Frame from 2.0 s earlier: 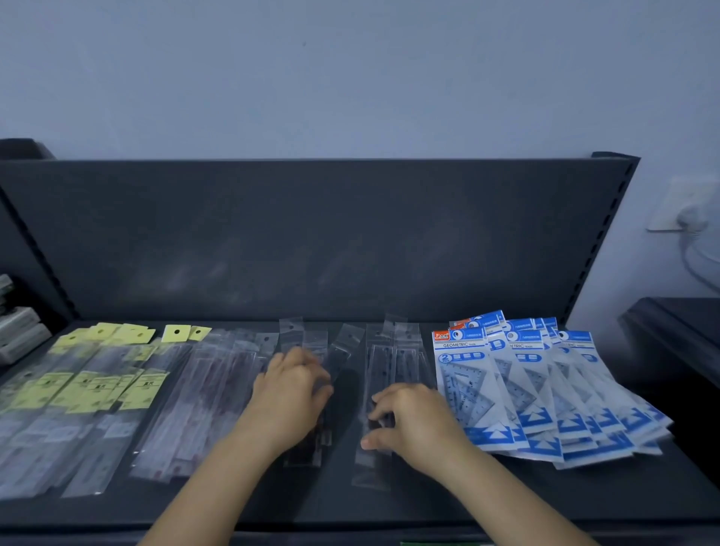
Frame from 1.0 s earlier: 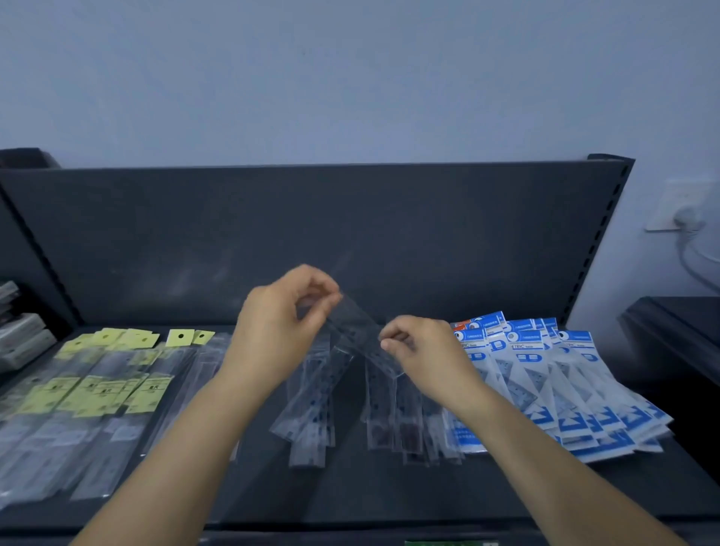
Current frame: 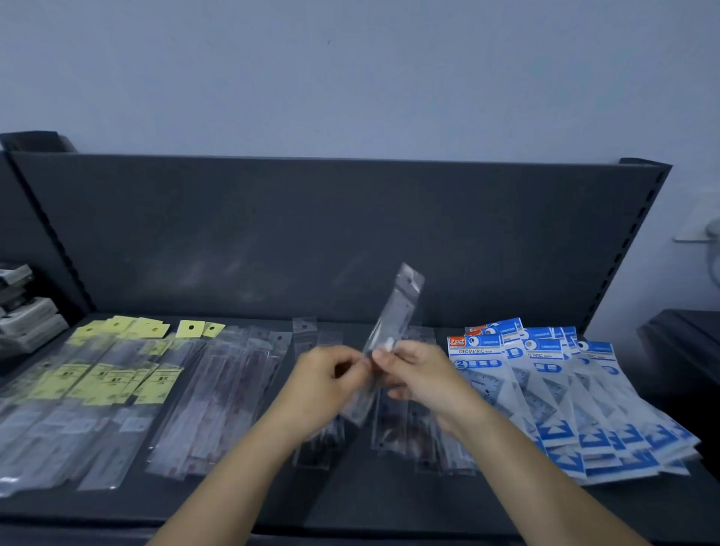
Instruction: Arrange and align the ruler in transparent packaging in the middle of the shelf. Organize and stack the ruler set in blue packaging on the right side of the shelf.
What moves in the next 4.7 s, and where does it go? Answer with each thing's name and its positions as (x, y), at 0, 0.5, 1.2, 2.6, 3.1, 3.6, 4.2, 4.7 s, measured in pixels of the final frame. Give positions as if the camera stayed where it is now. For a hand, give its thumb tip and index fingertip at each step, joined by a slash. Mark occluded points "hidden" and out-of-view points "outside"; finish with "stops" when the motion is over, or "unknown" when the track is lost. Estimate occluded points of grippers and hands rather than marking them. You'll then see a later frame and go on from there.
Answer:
bunch of rulers in clear sleeves: (416, 422) (416, 422) (416, 422) (381, 393) (389, 397) (388, 393) (382, 387) (367, 393)
stack of blue ruler set packs: (512, 394) (512, 394) (512, 394) (512, 394) (512, 394) (512, 394) (501, 395) (494, 393)
ruler in clear sleeve: (384, 341) (388, 392) (387, 406) hidden hidden hidden hidden hidden
ruler in clear sleeve: (321, 411) (316, 397) (376, 338) (350, 400) hidden hidden hidden hidden
left hand: (369, 364)/(369, 384) (335, 407)/(303, 390) (368, 347)/(370, 343) (344, 400)/(335, 367) (369, 415)/(360, 363) (403, 420)/(402, 374) (467, 433)/(447, 376) (526, 440)/(509, 387)
right hand: (371, 356)/(372, 356) (379, 399)/(397, 349) (372, 340)/(371, 331) (340, 412)/(345, 370) (398, 391)/(409, 353) (413, 388)/(416, 352) (478, 383)/(477, 352) (603, 398)/(617, 388)

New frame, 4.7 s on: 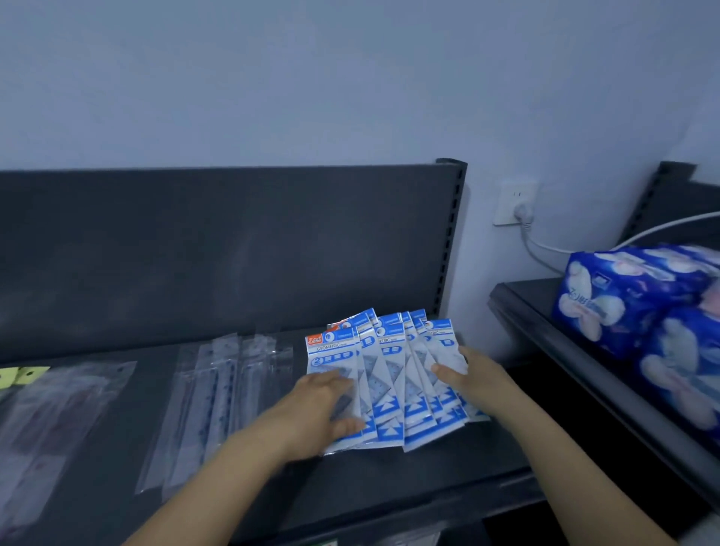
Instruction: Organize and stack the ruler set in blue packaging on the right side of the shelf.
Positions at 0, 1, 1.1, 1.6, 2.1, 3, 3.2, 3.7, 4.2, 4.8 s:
stack of blue ruler set packs: (354, 383) (354, 382) (352, 381) (354, 377) (352, 376) (363, 380) (365, 380) (377, 359) (370, 361) (387, 373)
stack of blue ruler set packs: (428, 377) (416, 374) (415, 376) (409, 372) (404, 371) (425, 367) (425, 366) (442, 340) (420, 344) (435, 351)
left hand: (364, 421)/(357, 374) (373, 419)/(361, 370) (372, 418)/(361, 370) (374, 412)/(361, 367) (370, 409)/(359, 366) (378, 396)/(374, 380) (384, 400)/(373, 360) (395, 362)/(386, 321) (392, 370)/(373, 329) (408, 370)/(385, 324)
right hand: (429, 368)/(447, 356) (401, 370)/(427, 341) (398, 373)/(428, 343) (385, 371)/(441, 339) (391, 370)/(419, 358) (401, 355)/(401, 355) (406, 371)/(403, 356) (421, 360)/(427, 312) (427, 393)/(405, 331) (414, 391)/(404, 347)

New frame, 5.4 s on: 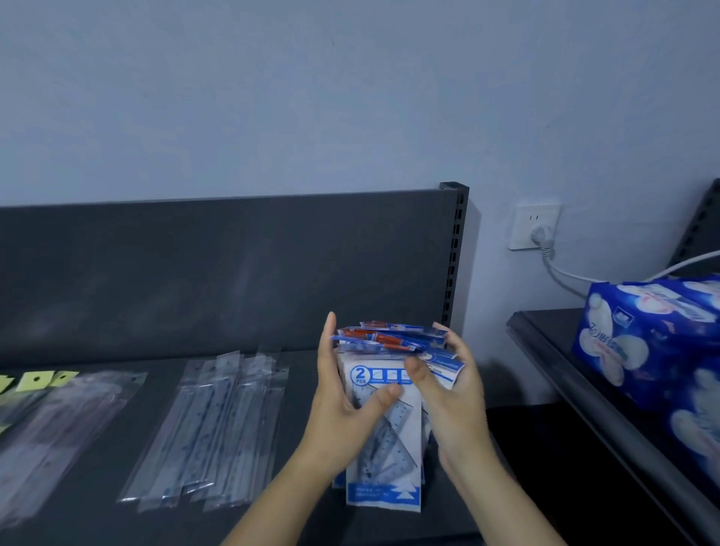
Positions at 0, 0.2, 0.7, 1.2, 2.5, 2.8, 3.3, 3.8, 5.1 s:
stack of blue ruler set packs: (385, 419) (392, 422) (373, 398) (382, 398) (379, 410) (369, 419) (352, 421) (366, 415) (372, 399)
stack of blue ruler set packs: (412, 394) (417, 397) (389, 381) (400, 384) (414, 414) (405, 418) (377, 412) (377, 404) (383, 391)
left hand: (400, 387)/(336, 314) (411, 391)/(342, 329) (396, 383)/(346, 308) (403, 404)/(353, 322) (360, 367)/(342, 358) (351, 392)/(313, 316) (337, 428)/(354, 328) (350, 436)/(365, 363) (361, 412)/(386, 326)
right hand: (398, 357)/(425, 326) (409, 361)/(437, 333) (368, 415)/(419, 317) (383, 411)/(430, 322) (376, 412)/(360, 354) (369, 431)/(359, 337) (374, 434)/(340, 352) (409, 432)/(394, 359) (387, 423)/(397, 378)

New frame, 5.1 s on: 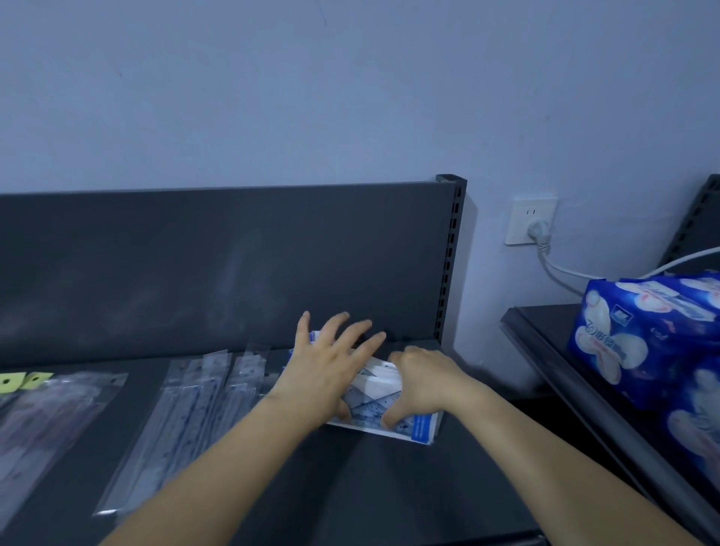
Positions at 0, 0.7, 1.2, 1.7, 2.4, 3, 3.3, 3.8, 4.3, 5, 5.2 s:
stack of blue ruler set packs: (366, 400) (342, 401) (346, 395) (351, 403) (347, 409) (347, 411) (345, 413) (332, 419) (329, 421) (316, 425) (314, 428)
stack of blue ruler set packs: (377, 392) (371, 391) (383, 389) (413, 402) (416, 409) (408, 410) (408, 410) (429, 407) (415, 419) (430, 411) (428, 413)
left hand: (355, 414)/(380, 325) (371, 381)/(355, 360) (366, 376)/(331, 340) (388, 424)/(364, 369) (384, 413)/(372, 369) (395, 416)/(390, 377) (393, 419)/(388, 380) (378, 426)/(376, 391) (401, 426)/(376, 380) (385, 433)/(378, 400) (372, 395)/(357, 351)
right hand: (382, 425)/(391, 378) (358, 374)/(368, 386) (366, 348)/(367, 359) (394, 383)/(394, 383) (383, 375)/(394, 385) (383, 393)/(397, 371) (383, 396)/(395, 367) (421, 393)/(425, 368) (404, 402)/(404, 368) (449, 407)/(425, 386) (441, 410)/(426, 388)

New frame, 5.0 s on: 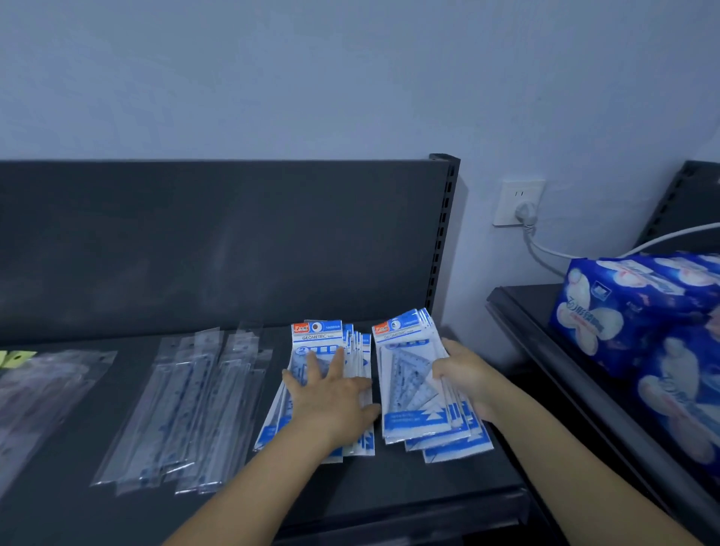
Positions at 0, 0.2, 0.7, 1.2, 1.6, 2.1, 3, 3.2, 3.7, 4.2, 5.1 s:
stack of blue ruler set packs: (317, 392) (318, 392) (319, 394) (337, 399) (336, 396) (331, 390) (331, 390) (331, 390) (331, 390) (331, 390) (313, 396)
stack of blue ruler set packs: (422, 383) (419, 384) (416, 386) (424, 387) (417, 392) (435, 339) (452, 347) (443, 352) (437, 390) (429, 391) (429, 387)
left hand: (379, 403)/(371, 373) (367, 367)/(352, 326) (363, 398)/(305, 341) (363, 398)/(328, 353) (366, 398)/(327, 347) (366, 328)/(339, 307) (446, 364)/(417, 296) (440, 340)/(415, 292) (428, 338)/(390, 327) (410, 395)/(423, 379) (301, 378)/(293, 362)
right hand: (440, 378)/(417, 359) (432, 381)/(418, 361) (382, 396)/(421, 353) (416, 397)/(427, 362) (409, 399)/(406, 373) (437, 362)/(440, 328) (438, 355)/(477, 309) (446, 351)/(454, 321) (439, 353)/(447, 349) (451, 378)/(448, 374) (344, 368)/(334, 356)

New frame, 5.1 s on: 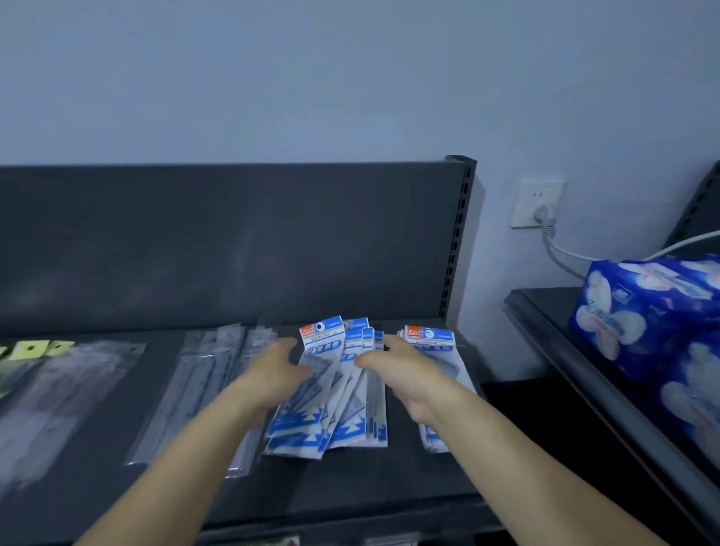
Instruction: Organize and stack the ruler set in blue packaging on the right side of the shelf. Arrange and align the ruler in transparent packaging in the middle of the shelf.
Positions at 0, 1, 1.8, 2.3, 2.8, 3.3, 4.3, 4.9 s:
bunch of rulers in clear sleeves: (202, 396) (202, 396) (202, 396) (202, 396) (202, 396) (202, 396) (184, 404) (156, 406)
stack of blue ruler set packs: (328, 388) (317, 348) (327, 347) (326, 388) stops
left hand: (317, 373)/(310, 358) (301, 346)/(311, 321) (310, 346)/(307, 307) (314, 378)/(314, 385) (318, 393)/(316, 376) (197, 382)/(201, 354) (155, 438)/(174, 382) (142, 420)/(157, 385)
right hand: (358, 364)/(349, 353) (335, 358)/(340, 312) (332, 363)/(338, 328) (334, 390)/(322, 385) (337, 410)/(327, 380) (256, 372)/(273, 322) (162, 399)/(239, 355) (146, 404)/(174, 371)

